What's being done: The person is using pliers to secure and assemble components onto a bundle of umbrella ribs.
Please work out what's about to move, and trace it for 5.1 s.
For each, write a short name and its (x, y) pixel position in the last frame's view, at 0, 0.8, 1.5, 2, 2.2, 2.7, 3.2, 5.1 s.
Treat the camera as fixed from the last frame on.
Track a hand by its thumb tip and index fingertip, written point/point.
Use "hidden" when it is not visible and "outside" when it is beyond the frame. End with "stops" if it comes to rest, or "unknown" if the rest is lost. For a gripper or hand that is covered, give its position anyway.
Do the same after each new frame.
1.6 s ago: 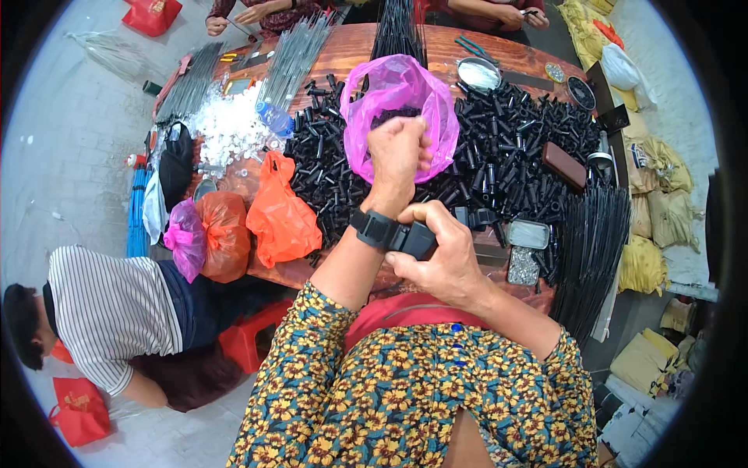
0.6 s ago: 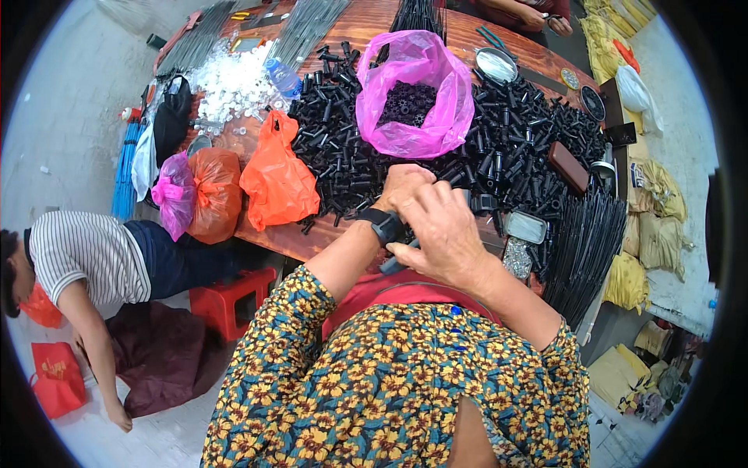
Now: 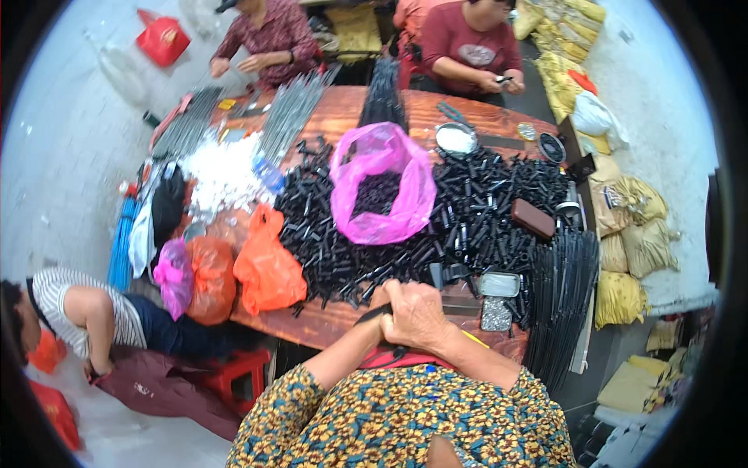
black wrist-strap device with cable: (378, 315) (303, 292) (219, 259) (304, 196) (311, 203) stops
left hand: (408, 296)/(419, 294) (391, 349)/(390, 309) (220, 261)/(223, 259) (299, 207)/(293, 210) (303, 218)/(301, 215) (305, 311)/(309, 309) (347, 381)/(345, 374) (428, 387)/(438, 373)
right hand: (388, 314)/(388, 298) (407, 297)/(403, 294) unknown

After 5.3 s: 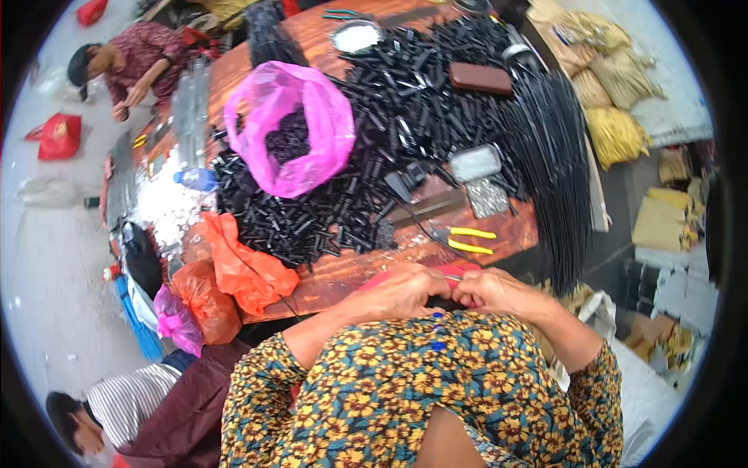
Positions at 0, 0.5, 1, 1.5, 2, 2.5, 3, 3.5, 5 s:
left hand: (441, 318)/(443, 298) (452, 305)/(449, 289) (454, 307)/(454, 288) (442, 313)/(444, 294) (437, 307)/(434, 277) (438, 313)/(440, 287) (435, 307)/(437, 278) (438, 307)/(438, 287) (111, 340)/(129, 308)
right hand: (467, 316)/(460, 300) (474, 303)/(471, 289) (472, 306)/(471, 291) (457, 307)/(459, 291) (458, 301)/(454, 277) (458, 302)/(448, 280) (454, 300)/(447, 283) (456, 303)/(450, 283) (532, 330)/(511, 312)

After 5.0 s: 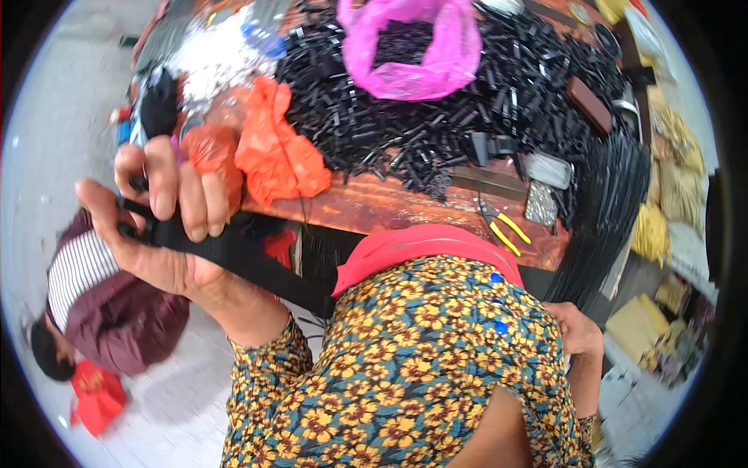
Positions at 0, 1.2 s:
left hand: (83, 195)/(135, 144) (150, 209)/(219, 144)
right hand: (534, 347)/(524, 321) (336, 352)/(338, 336)

